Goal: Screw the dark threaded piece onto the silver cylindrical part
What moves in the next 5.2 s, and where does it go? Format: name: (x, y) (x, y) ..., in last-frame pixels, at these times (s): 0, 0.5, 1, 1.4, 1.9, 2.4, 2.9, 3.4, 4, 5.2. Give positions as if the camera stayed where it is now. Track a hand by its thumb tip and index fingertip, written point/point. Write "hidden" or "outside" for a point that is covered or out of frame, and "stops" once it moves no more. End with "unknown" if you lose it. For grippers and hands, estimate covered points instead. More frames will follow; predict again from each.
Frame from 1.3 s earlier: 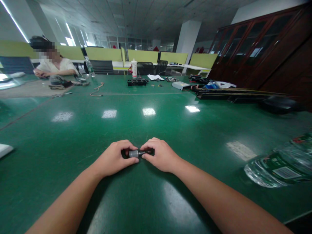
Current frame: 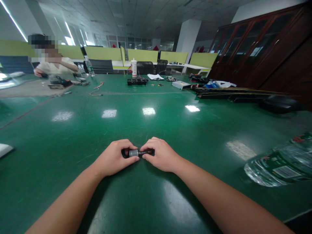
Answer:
dark threaded piece: (147, 152) (148, 152) (149, 151) (152, 149) (157, 143) (153, 147) (148, 151) (147, 152) (147, 152) (151, 149)
right hand: (144, 156)/(140, 154) (143, 157)/(141, 154) (145, 155)/(143, 153) (148, 153)/(146, 151) (154, 146)/(152, 145) (148, 151)/(146, 149) (145, 154)/(140, 149) (143, 156)/(139, 152) (144, 156)/(140, 153) (148, 153)/(146, 152)

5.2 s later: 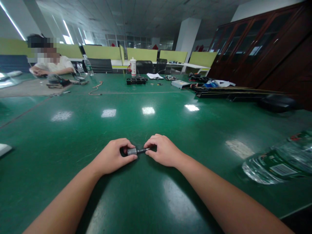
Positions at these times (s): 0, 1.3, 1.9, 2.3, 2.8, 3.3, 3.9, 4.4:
right hand: (147, 152)/(145, 151) (144, 154)/(140, 149) (143, 153)/(139, 149) (143, 155)/(139, 152) (142, 156)/(138, 153) (143, 155)/(139, 153) (144, 155)/(139, 153) (146, 153)/(141, 151)

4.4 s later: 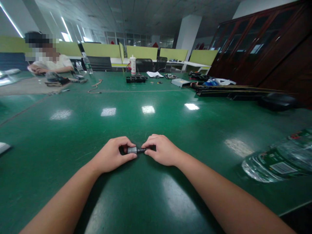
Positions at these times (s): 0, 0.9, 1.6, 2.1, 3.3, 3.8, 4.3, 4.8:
dark threaded piece: (150, 148) (154, 143) (153, 143) (153, 144) (147, 149) stops
right hand: (146, 152)/(141, 150) (151, 147)/(146, 145) (150, 147)/(146, 145) (150, 147)/(146, 145) (141, 154)/(138, 150) (142, 153)/(140, 151) stops

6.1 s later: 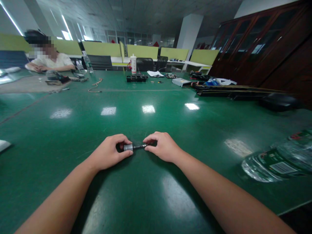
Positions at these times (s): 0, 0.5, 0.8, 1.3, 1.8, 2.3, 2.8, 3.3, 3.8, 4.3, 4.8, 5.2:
dark threaded piece: (151, 144) (146, 146) (146, 146) (145, 146) (145, 146) (144, 144) (144, 145) (144, 146) (145, 146) (146, 146) (146, 146) (152, 143)
right hand: (146, 148)/(143, 143) (142, 151)/(137, 145) (142, 151)/(137, 145) (141, 150)/(137, 145) (142, 151)/(137, 145) (143, 149)/(137, 143) (143, 149)/(136, 142) (140, 151)/(136, 145) (140, 151)/(137, 147) (141, 152)/(139, 148) (142, 150)/(140, 147) (147, 146)/(146, 143)

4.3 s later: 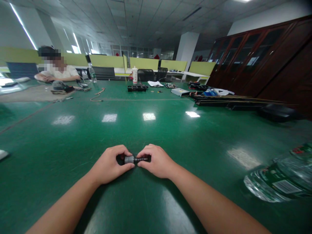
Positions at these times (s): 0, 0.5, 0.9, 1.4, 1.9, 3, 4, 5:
dark threaded piece: (144, 159) (144, 158) (150, 155) (150, 153) (145, 158) (144, 160) (147, 158) (149, 154)
right hand: (139, 165)/(137, 160) (140, 163)/(138, 160) (145, 158)/(144, 155) (146, 157)/(144, 154) (140, 163)/(136, 155) (138, 165)/(135, 161) (143, 161)/(140, 159) (144, 157)/(142, 155)

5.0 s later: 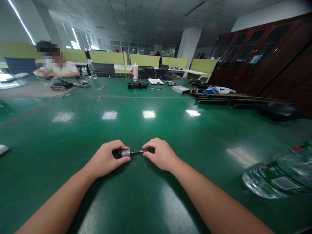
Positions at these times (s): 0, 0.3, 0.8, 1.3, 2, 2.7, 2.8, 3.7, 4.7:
dark threaded piece: (148, 151) (144, 155) (143, 157) (143, 157) (144, 156) (145, 156) (145, 156) (146, 155) (152, 150)
left hand: (130, 158)/(129, 153) (134, 159)/(135, 157) (134, 163)/(134, 157) (133, 162)/(133, 157) (133, 162)/(132, 157) (133, 162)/(132, 157) (133, 162)/(132, 157) (132, 161)/(131, 157) (130, 158)/(129, 153)
right hand: (144, 154)/(141, 151) (138, 159)/(135, 154) (138, 161)/(135, 157) (137, 162)/(135, 158) (140, 161)/(137, 158) (142, 160)/(139, 157) (141, 161)/(139, 157) (142, 159)/(140, 156) (148, 154)/(146, 152)

